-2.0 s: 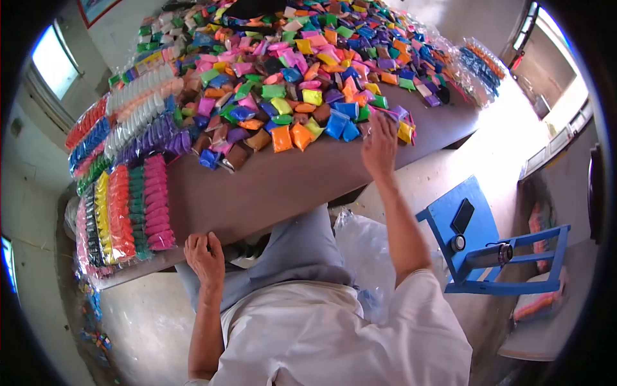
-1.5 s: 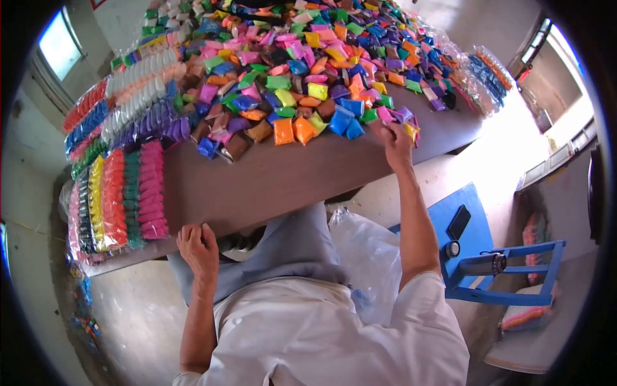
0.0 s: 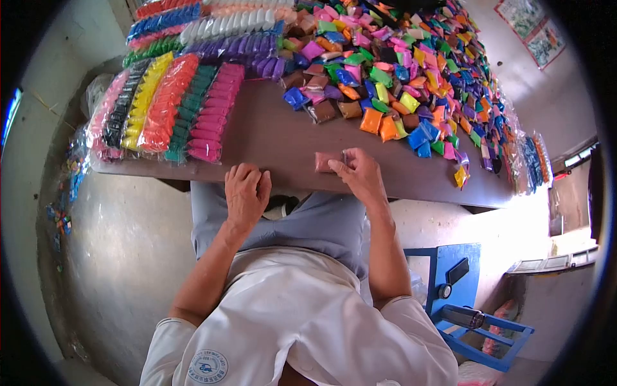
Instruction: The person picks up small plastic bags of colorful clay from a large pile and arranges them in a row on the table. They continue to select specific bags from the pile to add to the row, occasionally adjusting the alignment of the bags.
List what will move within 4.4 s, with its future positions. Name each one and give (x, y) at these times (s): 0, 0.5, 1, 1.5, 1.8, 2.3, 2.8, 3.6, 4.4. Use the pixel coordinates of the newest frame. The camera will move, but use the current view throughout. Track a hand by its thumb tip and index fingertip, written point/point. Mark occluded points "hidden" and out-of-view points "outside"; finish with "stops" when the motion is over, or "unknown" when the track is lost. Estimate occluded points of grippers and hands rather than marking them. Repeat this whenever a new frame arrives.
reddish-brown clay bag: (328, 162) (327, 160) (328, 148) stops
dark brown clay bag: (323, 112) (323, 112) (323, 112) (316, 117) (271, 139) (265, 142) (265, 140) (267, 135) (254, 131)
left hand: (265, 174)/(260, 179) (266, 175)/(260, 181) (265, 175)/(259, 181) (264, 177)/(259, 182) (263, 177)/(259, 179) (263, 179)/(259, 182) (264, 180)/(259, 183) (272, 146)/(270, 147) (255, 144)/(254, 149)
right hand: (331, 164)/(344, 156) (331, 171)/(335, 160) (336, 141)/(345, 138) (315, 127)/(322, 116) (277, 146)/(277, 133) (267, 148)/(265, 130) (268, 148)/(266, 131) (280, 156)/(272, 147) (260, 147)/(254, 129)

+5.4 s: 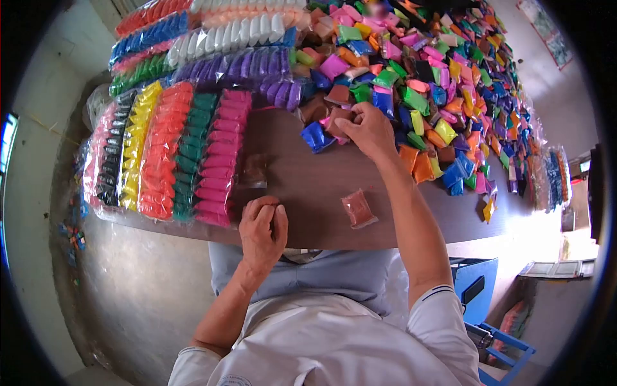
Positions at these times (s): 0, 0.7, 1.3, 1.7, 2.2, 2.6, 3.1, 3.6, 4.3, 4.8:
reddish-brown clay bag: (341, 117) (328, 155) (292, 182) (286, 182) (287, 174) (278, 168) stops
reddish-brown clay bag: (338, 95) (338, 95) (338, 95) (338, 95) (338, 95) (338, 95) (338, 95) (336, 97) (344, 132) (313, 173)
right hand: (338, 123)/(353, 113) (335, 145)/(324, 139) (297, 163)/(308, 162) (297, 182)/(290, 164) (292, 179)/(294, 161) (283, 173)/(285, 161) (309, 159)/(309, 154) (332, 104)/(336, 95) (361, 124)/(359, 125) (322, 169)/(321, 157)

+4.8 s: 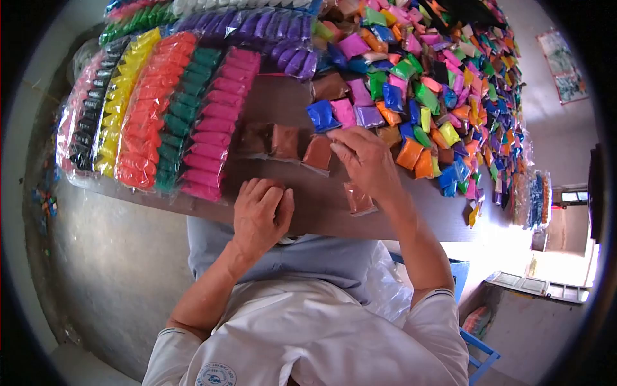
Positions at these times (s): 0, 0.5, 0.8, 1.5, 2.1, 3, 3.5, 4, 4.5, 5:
dark brown clay bag: (329, 87) (329, 87) (329, 87) (329, 87) (336, 76) (350, 155) stops
reddish-brown clay bag: hidden hidden hidden hidden hidden (339, 81) (339, 81) (339, 81) (340, 79) (384, 161)
right hand: (333, 150)/(333, 137) (337, 121)/(335, 107) (328, 154)/(329, 133) (323, 151)/(327, 133) (332, 78)/(347, 80) (359, 161)/(363, 141) (345, 173)/(346, 150) (365, 87)/(365, 84) (334, 93)/(349, 81) (394, 158)/(384, 152)

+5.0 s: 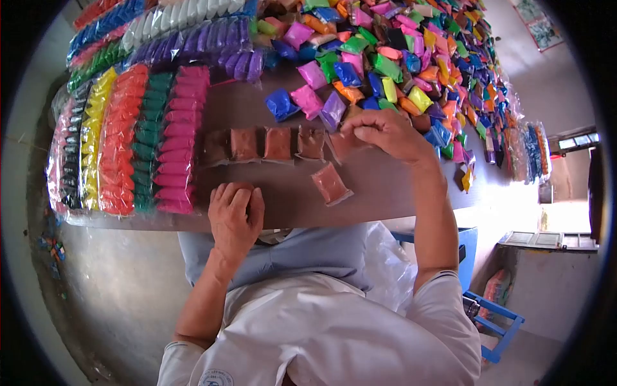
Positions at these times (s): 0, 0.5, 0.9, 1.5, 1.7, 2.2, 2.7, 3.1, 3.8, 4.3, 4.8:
reddish-brown clay bag: (331, 183) (331, 183) (331, 183) (331, 183) (331, 183) (331, 183) (331, 198) (363, 191) (371, 157) stops
reddish-brown clay bag: (346, 141) (348, 155) (340, 147) stops
right hand: (355, 135)/(345, 131) (354, 150)/(354, 135) (345, 161)/(346, 139) (337, 152)/(342, 139) (338, 151)/(342, 137) (353, 154)/(354, 150) (328, 202)/(340, 187) (361, 189)/(371, 182) (376, 170)/(383, 153) (372, 165)/(378, 151) (404, 121)/(407, 106)

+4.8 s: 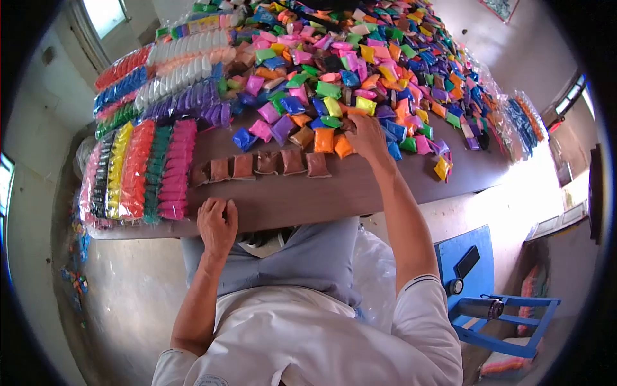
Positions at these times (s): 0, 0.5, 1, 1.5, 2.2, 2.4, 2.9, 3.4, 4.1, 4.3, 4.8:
reddish-brown clay bag: (370, 123) (369, 119) (349, 169) (341, 167) stops
reddish-brown clay bag: hidden hidden (372, 127) (372, 127) (374, 125) (374, 124) (382, 158) (364, 175) (366, 157) stops
blue clay bag: hidden hidden hidden hidden hidden hidden (367, 152) (367, 152) (367, 152) (367, 152) (391, 111)
right hand: (350, 129)/(350, 116) (374, 116)/(371, 116) (349, 164)/(352, 154) (342, 177)/(346, 164) (367, 129)/(376, 125) (367, 126)/(376, 125) (384, 145)/(379, 144) (366, 184)/(368, 172) (372, 154)/(371, 146) (379, 148)/(377, 141) (397, 116)/(395, 112)

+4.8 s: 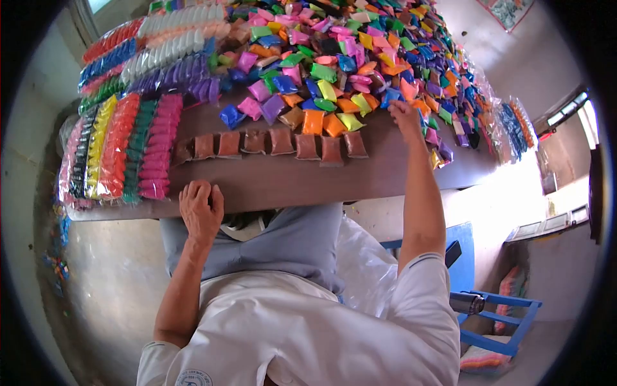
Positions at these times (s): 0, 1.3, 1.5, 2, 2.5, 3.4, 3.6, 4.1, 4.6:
left hand: (215, 187)/(210, 189) (215, 188)/(211, 193) (215, 189)/(211, 193) (215, 192)/(210, 194) (214, 195)/(209, 198) stops
right hand: (390, 105)/(389, 101) (347, 145)/(357, 131) (326, 161)/(332, 138) (284, 151)/(284, 129) (247, 145)/(247, 124) (196, 155)/(195, 136) (246, 114)/(245, 102) (314, 90)/(315, 82) (301, 97)/(305, 85)

